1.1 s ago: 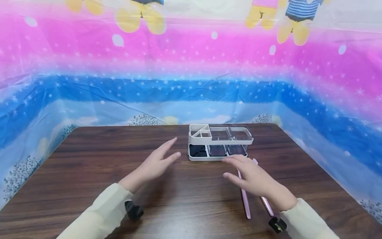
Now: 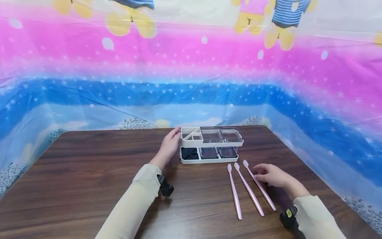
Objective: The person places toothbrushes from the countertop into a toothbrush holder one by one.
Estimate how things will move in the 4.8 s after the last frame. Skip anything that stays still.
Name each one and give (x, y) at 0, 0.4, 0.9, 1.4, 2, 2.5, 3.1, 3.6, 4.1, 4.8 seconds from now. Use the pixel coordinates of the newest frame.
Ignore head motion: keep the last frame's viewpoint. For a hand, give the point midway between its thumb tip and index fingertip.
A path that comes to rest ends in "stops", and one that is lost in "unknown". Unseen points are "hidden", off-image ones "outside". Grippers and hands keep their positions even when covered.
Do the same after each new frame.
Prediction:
pink toothbrush: (261, 187) (261, 187) (263, 183) (258, 147) (221, 115) (203, 116) (195, 133) stops
right hand: (246, 170) (244, 172) (247, 169) (245, 135) (216, 105) (200, 107) (189, 126) (189, 127) (193, 124) (237, 140)

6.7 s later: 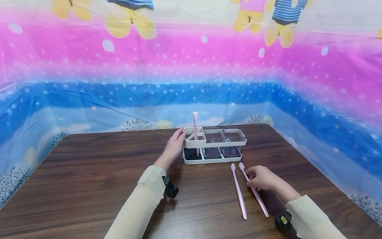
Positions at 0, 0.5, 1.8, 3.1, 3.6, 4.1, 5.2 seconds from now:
pink toothbrush: (254, 190) (261, 170) (219, 108) (203, 130) stops
right hand: (240, 176) (248, 157) (214, 101) (199, 125) (199, 128) (198, 128) (235, 134)

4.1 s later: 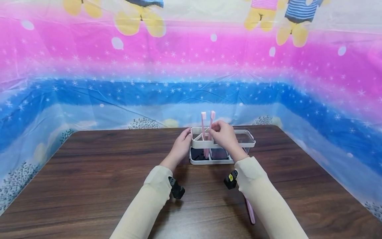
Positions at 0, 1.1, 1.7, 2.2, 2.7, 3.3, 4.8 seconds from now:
pink toothbrush: (249, 208) (249, 208) (249, 208) (249, 208) (255, 198) (257, 199) (232, 116)
right hand: (206, 128) (244, 135) (245, 163) (238, 173) (237, 177) (238, 179) (222, 107)

